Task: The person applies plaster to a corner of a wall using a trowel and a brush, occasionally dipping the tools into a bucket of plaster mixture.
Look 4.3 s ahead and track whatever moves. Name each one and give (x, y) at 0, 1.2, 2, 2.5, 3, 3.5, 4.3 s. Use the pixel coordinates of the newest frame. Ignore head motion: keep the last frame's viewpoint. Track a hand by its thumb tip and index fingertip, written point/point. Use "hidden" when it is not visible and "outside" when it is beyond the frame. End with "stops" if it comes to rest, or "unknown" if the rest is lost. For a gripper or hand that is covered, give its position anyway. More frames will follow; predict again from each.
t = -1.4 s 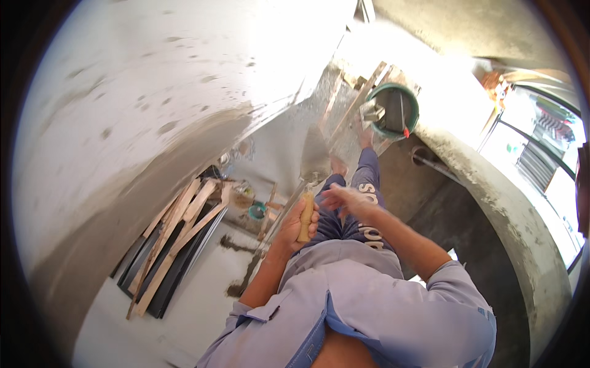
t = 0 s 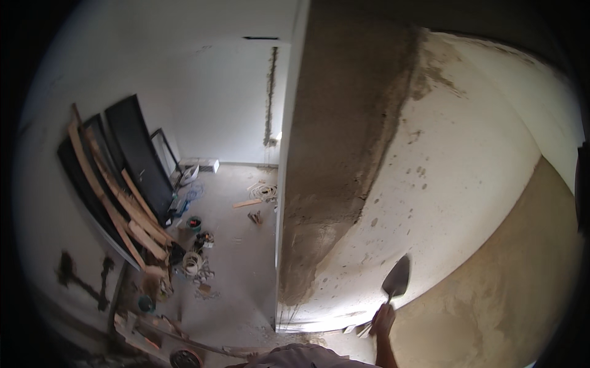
pointed steel trowel with wooden handle: (395, 283) hidden (266, 359) (222, 353) (216, 355) (215, 354) (224, 362)
orange bucket of plaster: (185, 359) (185, 359) (185, 361) (204, 355) stops
left hand: (248, 342)/(245, 340) outside (186, 362)/(191, 366) (198, 359)/(201, 362) (195, 362)/(200, 364) outside outside
right hand: (385, 304)/(380, 310) outside/(303, 367) outside/(278, 366) (229, 358)/(234, 358) (220, 360)/(222, 357) (222, 361)/(225, 359) (228, 366)/(230, 364)

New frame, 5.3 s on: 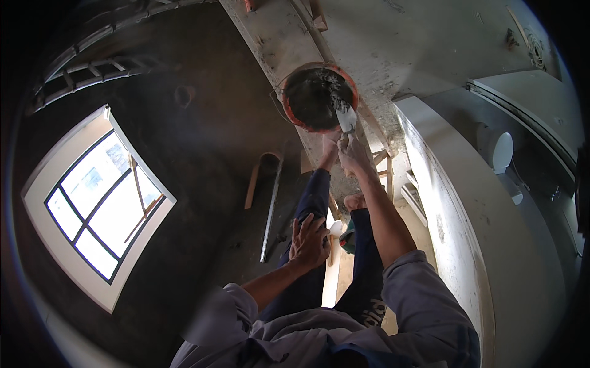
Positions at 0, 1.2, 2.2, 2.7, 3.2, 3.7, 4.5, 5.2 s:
pointed steel trowel with wooden handle: (346, 118) (334, 111) (333, 121) (327, 123) (316, 124) (335, 148) outside hidden
left hand: (326, 243)/(327, 232) (329, 241)/(330, 232) (328, 244)/(329, 234) (328, 244)/(328, 236) (326, 245)/(326, 236) (323, 239)/(324, 230) (372, 182)/(376, 168) (370, 187)/(375, 175)
right hand: (338, 136)/(345, 133) (347, 148)/(348, 129) (364, 143)/(361, 133) (353, 139)/(349, 128) (331, 146)/(333, 136) (355, 172)/(358, 163) outside unknown

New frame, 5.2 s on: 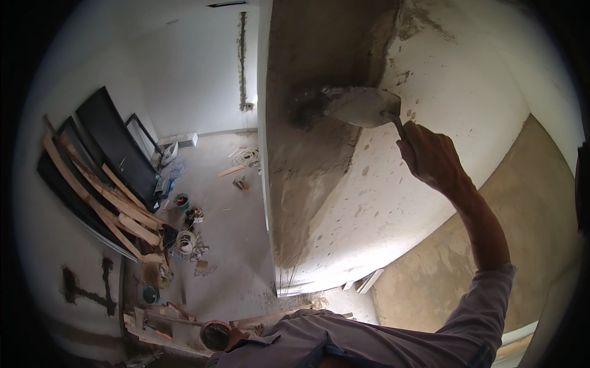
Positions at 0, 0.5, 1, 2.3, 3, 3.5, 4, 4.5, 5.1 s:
pointed steel trowel with wooden handle: (365, 107) (396, 103) (337, 124) (418, 38) (405, 123) (399, 97) (381, 140) (367, 105) (441, 112)
left hand: (250, 331)/(248, 327) (244, 317)/(241, 313) (232, 316)/(230, 311) (234, 310)/(235, 308) (227, 321)/(226, 319) (230, 294)/(232, 293) (225, 320)/(225, 317) (226, 307)/(226, 304) (228, 321)/(225, 318)
right hand: (401, 142)/(411, 137) (431, 132)/(439, 133) (368, 161)/(381, 155) (446, 80)/(453, 92) (418, 165)/(424, 168) (412, 136)/(419, 136) (384, 179)/(389, 182) (399, 139)/(411, 137) (440, 157)/(443, 164)

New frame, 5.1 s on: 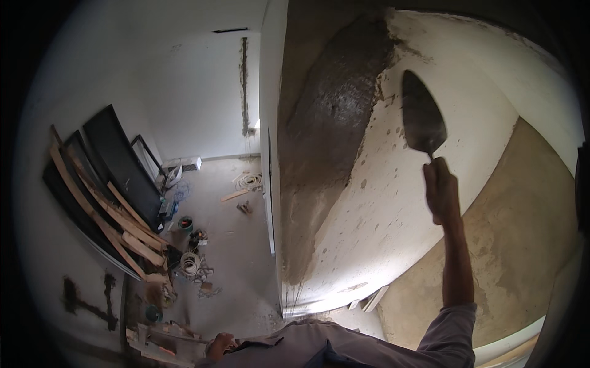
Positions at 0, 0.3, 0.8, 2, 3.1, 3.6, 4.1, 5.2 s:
pointed steel trowel with wooden handle: (424, 124) (335, 124) (415, 122) (313, 178) (358, 159) (333, 173) (395, 113) (394, 67)
left hand: (233, 338)/(230, 334) (231, 322)/(230, 322) (237, 325)/(238, 327) (239, 334)/(239, 330) (229, 320)/(229, 320) (229, 330)/(227, 327) (233, 331)/(231, 330) (225, 300)/(226, 300)
right hand: (426, 164)/(430, 170) (364, 159)/(372, 150) (422, 156)/(424, 169) (342, 202)/(348, 200) (371, 187)/(376, 189) (361, 191)/(371, 188) (410, 150)/(416, 153) (414, 101)/(414, 117)

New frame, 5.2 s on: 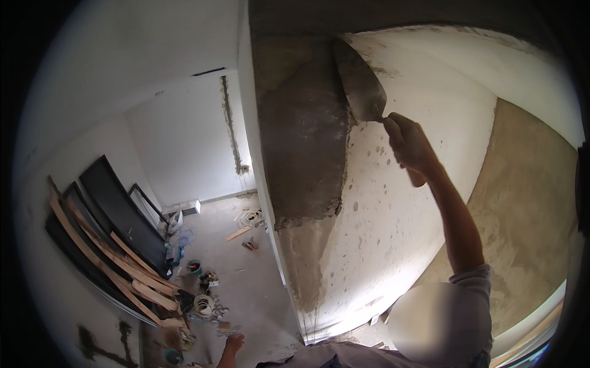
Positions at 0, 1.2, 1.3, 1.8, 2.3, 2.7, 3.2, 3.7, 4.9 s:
pointed steel trowel with wooden handle: (363, 90) (307, 235) (313, 246) (327, 221) (319, 231) (356, 210) (274, 261) (278, 240) (335, 241)
left hand: (242, 336)/(243, 336) (260, 362)/(260, 363) (257, 361)/(258, 362) outside/(250, 366) (238, 363)/(240, 364) outside (246, 365)/(247, 364) (250, 361)/(251, 360) outside
right hand: (387, 120)/(390, 134) (335, 248)/(339, 244) (339, 258)/(343, 254) (340, 241)/(342, 241) (337, 257)/(343, 253) (356, 251)/(360, 246) (277, 311)/(291, 296) (268, 290)/(284, 264) (340, 269)/(344, 272)

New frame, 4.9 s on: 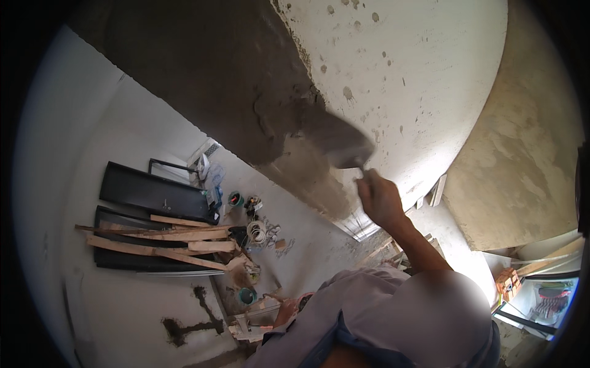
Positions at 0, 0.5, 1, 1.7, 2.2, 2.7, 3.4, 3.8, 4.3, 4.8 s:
pointed steel trowel with wooden handle: (343, 144) (335, 117) (320, 105) (315, 133) (350, 90) (324, 112) (309, 165) (303, 4) (328, 191) (297, 283)
left hand: (296, 301)/(296, 297) (305, 299)/(305, 293) (298, 297)/(297, 295) (299, 296)/(297, 293) (290, 288)/(291, 284) (288, 301)/(288, 298) (296, 295)/(297, 294) (312, 292)/(314, 292) (345, 302)/(341, 297) (375, 308)/(365, 306)
right hand: (358, 181)/(366, 182) (359, 149)/(367, 154) (347, 140)/(351, 148) (338, 166)/(341, 178) (380, 120)/(389, 137) (344, 143)/(346, 159) (339, 183)/(350, 185) (355, 11)/(367, 9) (361, 204)/(368, 201) (315, 271)/(310, 268)

